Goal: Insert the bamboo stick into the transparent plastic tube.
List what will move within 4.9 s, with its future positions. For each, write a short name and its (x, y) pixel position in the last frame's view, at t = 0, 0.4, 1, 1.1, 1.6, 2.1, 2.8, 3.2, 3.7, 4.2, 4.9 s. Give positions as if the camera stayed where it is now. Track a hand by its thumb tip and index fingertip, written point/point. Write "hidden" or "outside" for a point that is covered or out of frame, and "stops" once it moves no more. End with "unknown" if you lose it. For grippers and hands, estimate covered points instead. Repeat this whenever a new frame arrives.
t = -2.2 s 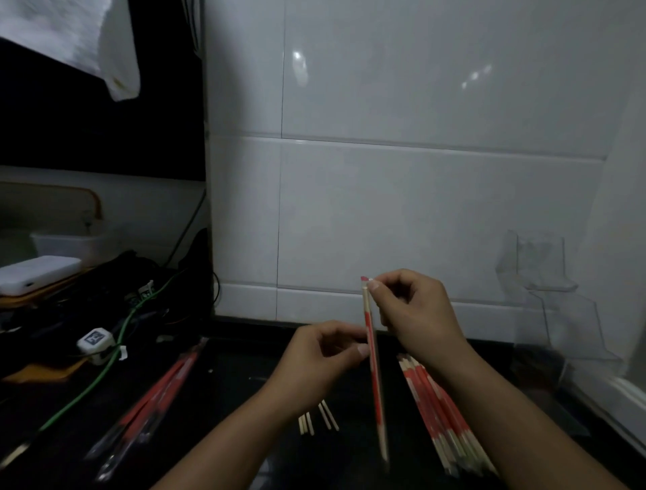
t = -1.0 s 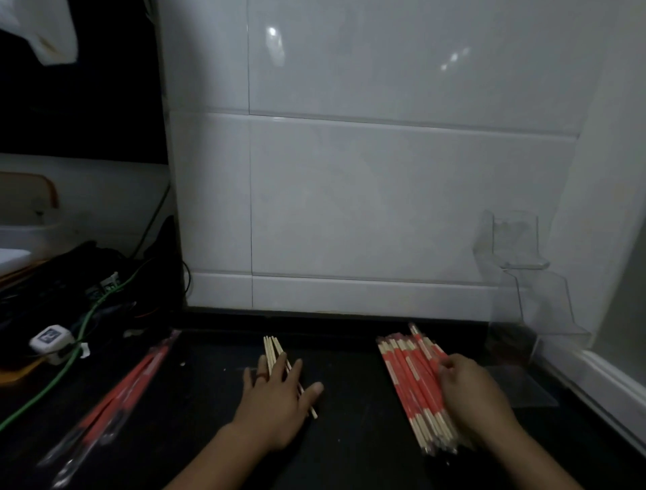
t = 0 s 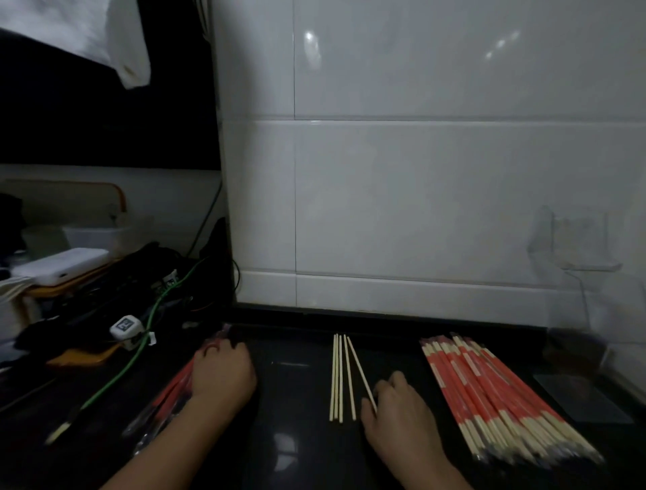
red and clear plastic sleeve: (190, 382) (258, 359) (295, 330) (306, 313) (336, 271) (337, 299) (342, 303) (348, 300) (338, 304) (344, 301) (354, 290)
bamboo stick: (361, 374) (370, 366) (381, 314) (390, 308) (405, 218) (426, 162) (418, 167) (416, 171) (420, 168) (415, 173) (420, 175)
left hand: (242, 379)/(232, 378) (282, 361)/(285, 353) (294, 329)/(291, 334) (307, 314)/(306, 315) (340, 241)/(355, 249) (363, 236)/(377, 237) (367, 239)/(381, 239) (368, 240)/(384, 242) (368, 243)/(374, 241) (369, 242)/(380, 240) (371, 243)/(380, 242)
right hand: (357, 391)/(365, 389) (378, 379)/(384, 393) (412, 311)/(406, 310) (425, 301)/(417, 302) (454, 192)/(440, 197) (491, 108)/(472, 122) (475, 112)/(461, 127) (465, 118)/(453, 130) (475, 114)/(462, 128) (464, 121)/(452, 133) (472, 121)/(460, 132)

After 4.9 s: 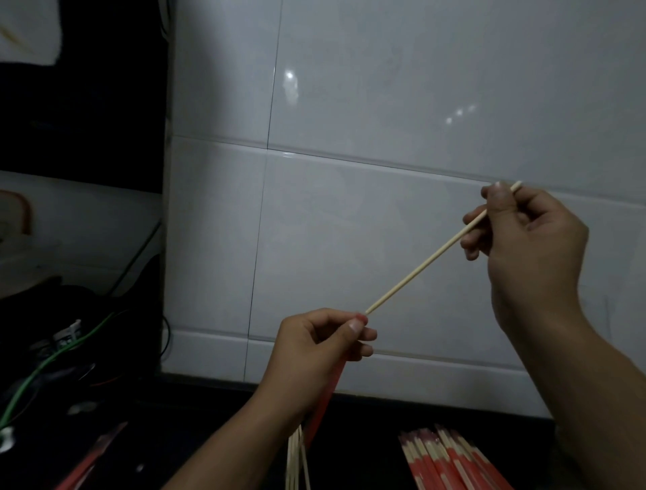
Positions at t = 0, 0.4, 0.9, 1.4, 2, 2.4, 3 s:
red and clear plastic sleeve: (329, 391) (333, 395) (330, 393) (334, 395) (327, 394) (343, 406) (340, 400)
bamboo stick: (443, 249) (443, 250) (441, 256) (444, 257) (447, 256) (449, 255) (442, 265)
left hand: (356, 322)/(368, 321) (356, 321)/(368, 320) (361, 330)/(371, 327) (362, 327)/(373, 325) (365, 330)/(373, 329) (363, 332)/(376, 329) (369, 340)/(382, 337)
right hand: (501, 183)/(484, 195) (500, 187)/(484, 199) (499, 192)/(485, 203) (501, 190)/(484, 202) (506, 191)/(490, 202) (507, 191)/(491, 202) (493, 196)/(478, 208)

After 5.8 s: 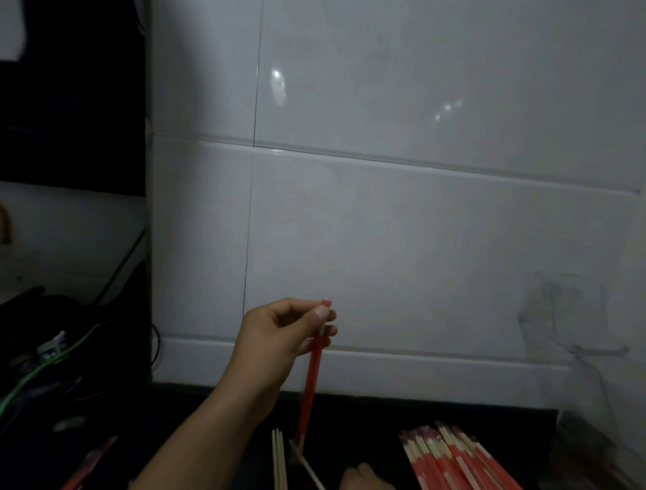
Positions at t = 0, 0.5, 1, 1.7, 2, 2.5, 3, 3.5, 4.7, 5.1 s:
red and clear plastic sleeve: (312, 377) (308, 386) (315, 396) (314, 409) (320, 409) (318, 420) (321, 422) (334, 432) (336, 414) (348, 418)
bamboo stick: (310, 469) (459, 331) (473, 261) (471, 273) (465, 277) (469, 278) (452, 288) (455, 284) (368, 311) (359, 346)
left hand: (321, 312)/(328, 307) (326, 312)/(333, 308) (346, 331)/(355, 326) (350, 336)/(360, 334) (356, 343)/(361, 337) (361, 350)/(365, 347) (361, 352)/(369, 347) (365, 357)/(368, 356) (353, 336)/(365, 336) (354, 331)/(367, 329)
right hand: (237, 484)/(238, 485) (469, 326)/(440, 310) (503, 243)/(468, 256) (496, 252)/(462, 267) (490, 253)/(457, 268) (495, 252)/(461, 267) (476, 263)/(445, 279) (479, 256)/(450, 275) (401, 304)/(396, 240) (372, 337)/(357, 313)

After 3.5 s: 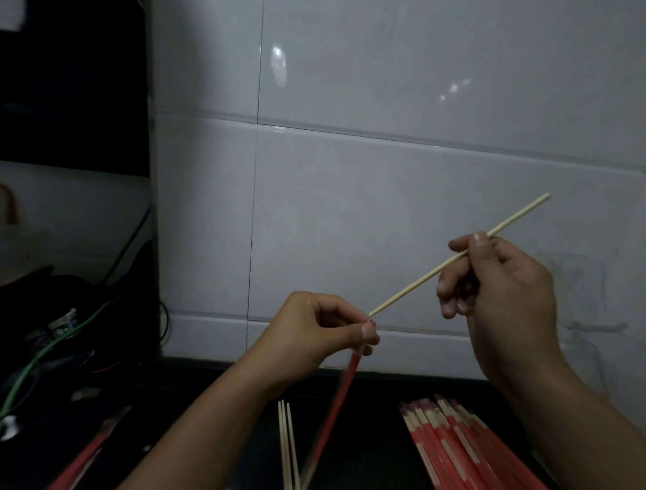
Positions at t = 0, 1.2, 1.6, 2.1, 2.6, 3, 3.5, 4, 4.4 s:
red and clear plastic sleeve: (339, 399) (340, 383) (352, 387) (359, 385) (358, 397) (363, 386) (421, 436) (507, 487) hidden
bamboo stick: (459, 256) (373, 285) (363, 318) (363, 318) hidden hidden hidden hidden hidden
bamboo stick: (293, 447) (293, 447) (293, 447) (293, 447) (293, 447) (293, 447) (293, 447) (293, 447) outside
left hand: (369, 329)/(372, 330) (358, 311)/(368, 311) (358, 305)/(371, 304) (359, 300)/(369, 295) (352, 300)/(359, 254) (381, 340)/(380, 344) (363, 358)/(363, 358) outside/(333, 452) (201, 428)/(200, 418)
right hand: (483, 232)/(453, 251) (405, 279)/(401, 216) (376, 311)/(362, 288) (369, 302)/(364, 310) (371, 310)/(366, 317) (397, 294)/(389, 300) (417, 432)/(420, 457) (487, 469)/(479, 453) outside/(302, 478)

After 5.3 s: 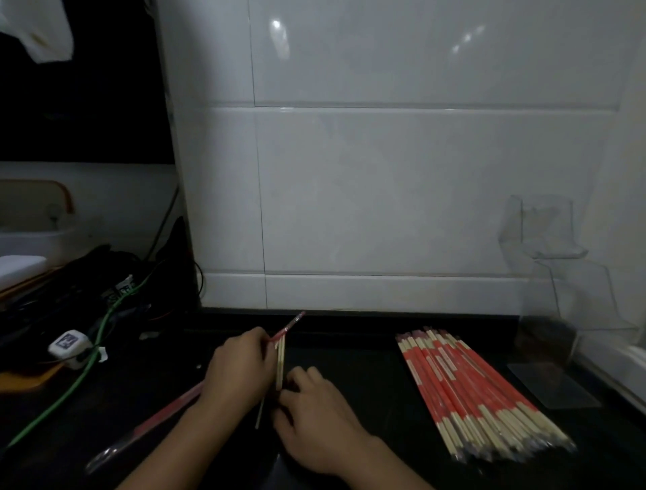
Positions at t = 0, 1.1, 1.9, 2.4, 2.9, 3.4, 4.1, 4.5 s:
red and clear plastic sleeve: (195, 393) (302, 305) (316, 301) (320, 314) (330, 305) (320, 303) (324, 316) (328, 318)
bamboo stick: (282, 366) (323, 364) (436, 161) (435, 173) (345, 214) hidden hidden hidden
bamboo stick: (278, 369) hidden (348, 367) (348, 367) (348, 367) (346, 370) (450, 159) (442, 176)
bamboo stick: (261, 406) (178, 371) stops
left hand: (273, 340)/(272, 351) (314, 301)/(319, 310) (343, 253)/(352, 250) (353, 261)/(364, 258) (342, 245)/(354, 242) (327, 245)/(338, 239) (349, 268)/(360, 263) (358, 271)/(370, 267)
right hand: (272, 408)/(279, 407) (331, 376)/(335, 370) (504, 93)/(475, 119) (491, 107)/(467, 136) (376, 275)/(380, 259) (375, 391)/(378, 371) (527, 90)/(510, 114) (511, 110)/(497, 128)

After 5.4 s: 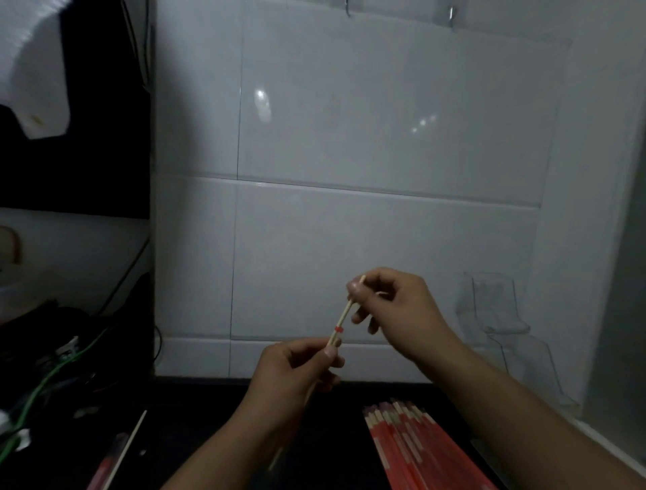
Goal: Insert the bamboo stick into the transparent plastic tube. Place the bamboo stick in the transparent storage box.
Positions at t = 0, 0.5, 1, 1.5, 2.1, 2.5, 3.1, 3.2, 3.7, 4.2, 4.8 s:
red and clear plastic sleeve: (308, 398) (307, 404) (327, 388) (339, 427) (412, 452) hidden hidden hidden hidden hidden hidden
bamboo stick: (341, 319) (328, 340) hidden hidden hidden hidden hidden hidden hidden hidden hidden
bundle of red-wrapped chopsticks: (419, 449) (419, 449) (419, 449) (419, 449) (440, 482) (436, 480) (430, 464) (433, 466) (447, 419) (441, 423) (511, 357)
left hand: (330, 348)/(341, 342) (332, 342)/(345, 338) (330, 346)/(337, 338) (352, 378)/(358, 383) (411, 410)/(405, 431) (405, 422)/(408, 444) (415, 435)/(413, 439) (418, 439)/(418, 441) (457, 422)/(429, 384) (470, 406)/(447, 375) (535, 355)/(518, 331)
right hand: (353, 285)/(351, 293) (333, 330)/(320, 311) (335, 317)/(333, 325) (349, 329)/(347, 337) (460, 454)/(462, 455) (416, 448)/(452, 440) (395, 469)/(417, 443) (400, 468)/(418, 444) (433, 404)/(422, 391) (407, 425)/(421, 393) (466, 382)/(465, 371)

